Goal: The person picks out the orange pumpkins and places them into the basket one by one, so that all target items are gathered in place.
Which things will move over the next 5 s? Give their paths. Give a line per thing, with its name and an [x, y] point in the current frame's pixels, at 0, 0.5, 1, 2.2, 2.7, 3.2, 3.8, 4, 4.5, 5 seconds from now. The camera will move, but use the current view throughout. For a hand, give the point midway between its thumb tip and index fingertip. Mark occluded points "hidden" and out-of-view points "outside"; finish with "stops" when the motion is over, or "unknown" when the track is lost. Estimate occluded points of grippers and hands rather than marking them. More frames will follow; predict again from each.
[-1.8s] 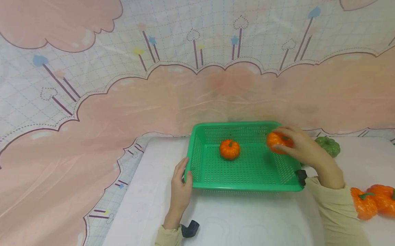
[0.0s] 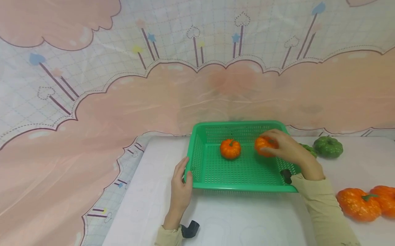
small orange pumpkin: [266, 146] [265, 146] [264, 147] [252, 147] [250, 147] stops
right hand: [256, 143] [255, 143] [252, 144] [241, 144] stops

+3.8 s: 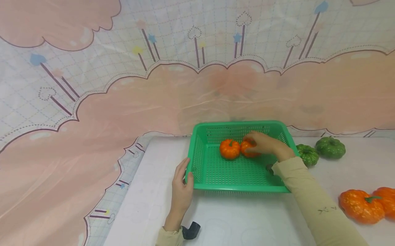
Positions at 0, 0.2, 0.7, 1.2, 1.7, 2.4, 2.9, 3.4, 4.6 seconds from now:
right hand: [240, 145] [239, 145] [239, 145] [239, 144] [242, 143] [251, 145] [257, 147] [263, 150] [281, 158]

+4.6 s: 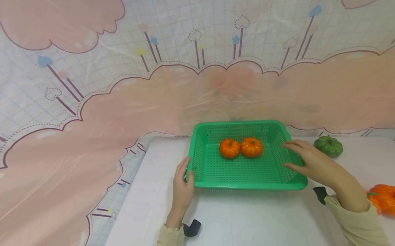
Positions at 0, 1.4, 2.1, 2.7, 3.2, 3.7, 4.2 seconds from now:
right hand: [279, 156] [297, 165] [307, 168] [315, 174] [322, 180] [328, 185] [331, 189]

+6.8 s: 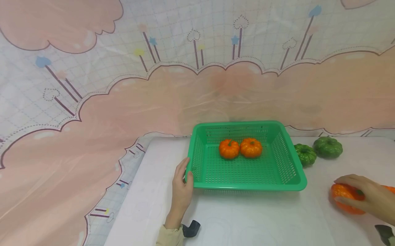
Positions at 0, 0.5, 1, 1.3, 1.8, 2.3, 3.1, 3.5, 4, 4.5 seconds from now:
speckled orange pumpkin: hidden [344, 190] [337, 183] [331, 177] [326, 172] [318, 167] [307, 162] [297, 159] [287, 156] [279, 156]

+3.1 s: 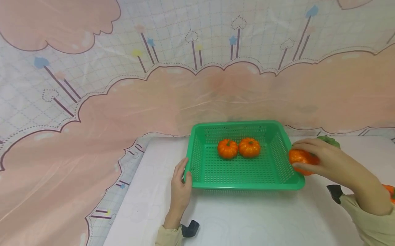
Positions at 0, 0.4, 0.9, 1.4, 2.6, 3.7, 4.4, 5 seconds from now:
speckled orange pumpkin: [304, 161] [294, 158] [285, 156] [277, 156] [262, 157] [249, 158] [243, 160] [238, 161]
right hand: [287, 158] [279, 155] [270, 153] [261, 154] [249, 155] [234, 158] [229, 161] [225, 163]

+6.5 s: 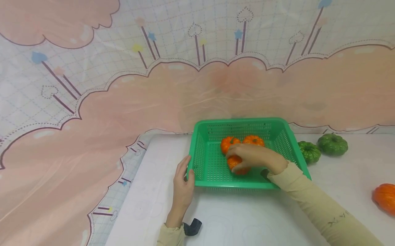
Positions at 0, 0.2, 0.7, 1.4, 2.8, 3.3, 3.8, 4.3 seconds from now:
right hand: [225, 166] [225, 166] [225, 169] [223, 168] [233, 163] [242, 161] [249, 160] [258, 158]

